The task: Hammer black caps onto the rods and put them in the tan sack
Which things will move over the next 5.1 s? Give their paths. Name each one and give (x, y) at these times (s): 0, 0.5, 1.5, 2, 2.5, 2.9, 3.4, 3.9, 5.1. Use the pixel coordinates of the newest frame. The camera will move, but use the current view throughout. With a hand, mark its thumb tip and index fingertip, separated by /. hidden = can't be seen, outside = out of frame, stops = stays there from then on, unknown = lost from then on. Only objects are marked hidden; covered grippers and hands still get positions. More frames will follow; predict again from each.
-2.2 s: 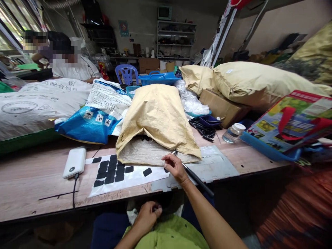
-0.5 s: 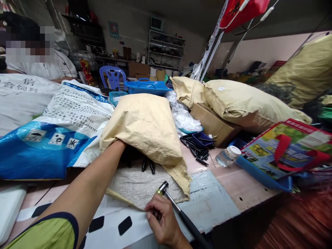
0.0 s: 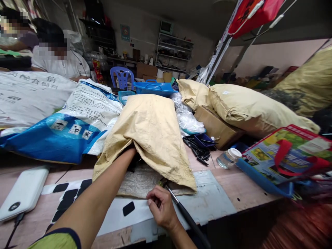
small hammer with black handle: (184, 211) (184, 211) (181, 208) (182, 218) (168, 241) (163, 246) (175, 228) (180, 232) (180, 232)
black rod: hidden hidden (134, 185) (135, 205) (139, 206) (138, 205) (138, 205) (141, 211) (141, 219)
right hand: (149, 201)/(147, 202) (148, 202)/(146, 203) (180, 209)/(180, 203) (182, 220)/(180, 218) outside/(165, 225) outside/(158, 227) (176, 230)/(172, 214) (152, 219)/(150, 201) (140, 225)/(143, 223)

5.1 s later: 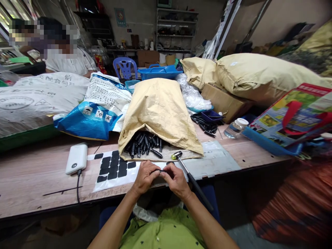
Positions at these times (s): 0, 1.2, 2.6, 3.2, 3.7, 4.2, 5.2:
small hammer with black handle: (192, 178) (192, 178) (192, 178) (183, 179) (175, 183) (187, 169) (192, 173)
black rod: (161, 172) (157, 203) hidden hidden hidden hidden hidden
black rod: (156, 153) (156, 153) (162, 164) (159, 164) (156, 165) (158, 163) (162, 169)
left hand: (159, 168)/(160, 173) (163, 200)/(161, 206) (160, 167)/(160, 164) (160, 167)/(160, 164) (161, 167)/(160, 165) (157, 162)/(160, 164) (160, 165)/(157, 173)
right hand: (161, 173)/(163, 173) (171, 163)/(167, 164) (172, 170)/(172, 168) (182, 177)/(177, 174) (174, 179)/(169, 178) (186, 167)/(184, 164) (163, 170)/(165, 171)

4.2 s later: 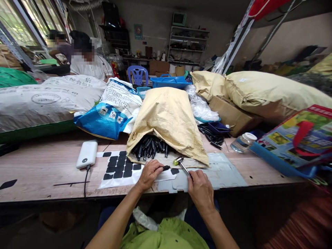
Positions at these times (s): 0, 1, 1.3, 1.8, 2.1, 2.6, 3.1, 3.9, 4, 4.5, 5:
small hammer with black handle: (191, 178) (196, 183) stops
black rod: (163, 168) (167, 174) (166, 174) (167, 175) (167, 174) (166, 173) (170, 195) hidden hidden hidden hidden
black rod: hidden hidden hidden hidden hidden hidden hidden hidden hidden (165, 148) (168, 170)
left hand: (162, 167)/(164, 169) (165, 171)/(161, 178) (165, 171)/(161, 178) (165, 171)/(161, 179) (166, 173)/(164, 173) (166, 174)/(166, 173) (168, 198)/(170, 194) (164, 170)/(166, 167) (161, 153)/(164, 149) (166, 151)/(169, 148) (168, 171)/(168, 168)
right hand: (191, 175)/(188, 173) (168, 176)/(169, 177) (167, 177)/(169, 178) (164, 179)/(165, 174) (165, 179)/(167, 177) (168, 174)/(169, 178) (178, 171)/(173, 170) (174, 173)/(172, 173) (174, 172)/(172, 173) (174, 173)/(172, 173) (176, 173)/(176, 166)

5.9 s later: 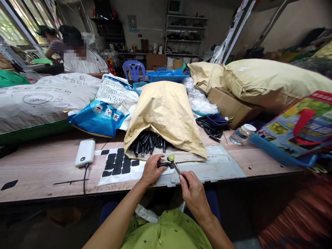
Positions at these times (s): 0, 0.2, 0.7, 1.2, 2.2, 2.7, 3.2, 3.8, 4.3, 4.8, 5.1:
small hammer with black handle: (186, 182) (183, 182) (188, 175) (195, 176) stops
left hand: (164, 166)/(165, 157) (164, 167)/(164, 155) (163, 167)/(166, 164) (162, 166)/(164, 164) (160, 167)/(164, 165) (160, 167)/(166, 163) (159, 167)/(165, 165) (160, 167)/(163, 164) (162, 161)/(166, 163) (162, 165)/(164, 163) (161, 162)/(163, 164)
right hand: (181, 176)/(178, 176) (180, 177)/(177, 178) (184, 170)/(183, 170) (170, 169)/(169, 160) (164, 169)/(165, 164) (164, 166)/(165, 168) (164, 166)/(166, 171) (164, 168)/(165, 166) (164, 169)/(165, 167) (165, 166)/(166, 165) (163, 169)/(164, 165)

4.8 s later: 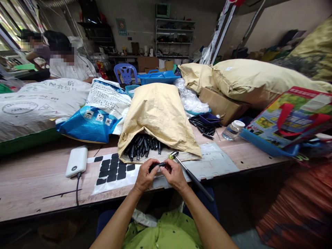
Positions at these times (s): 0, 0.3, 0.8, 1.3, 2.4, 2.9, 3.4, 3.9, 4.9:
small hammer with black handle: (191, 175) (191, 175) (191, 175) (191, 175) (191, 175) (191, 175) (191, 175) (190, 174) (173, 180)
black rod: hidden hidden hidden hidden hidden (141, 140) (148, 153) (156, 164) (154, 164)
left hand: (158, 166)/(159, 165) (157, 164)/(159, 166) (155, 166)/(156, 166) (156, 166)/(156, 170) (159, 211)/(161, 207) (141, 142)/(140, 140) (152, 149)/(149, 146) (157, 165)/(157, 163) (158, 165)/(159, 163)
right hand: (161, 168)/(162, 167) (159, 171)/(160, 167) (158, 171)/(157, 169) (158, 171)/(161, 174) unknown

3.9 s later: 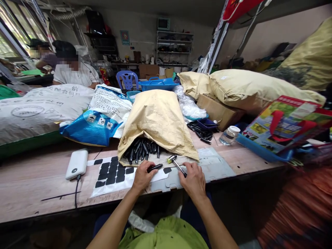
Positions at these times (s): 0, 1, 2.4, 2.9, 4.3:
small hammer with black handle: (187, 177) (170, 182) (189, 174) stops
black rod: (155, 167) (153, 168) (158, 172) stops
right hand: (182, 170)/(182, 166) (169, 177)/(166, 176) (161, 173)/(163, 175) (159, 175)/(161, 173) (156, 176)/(160, 177)

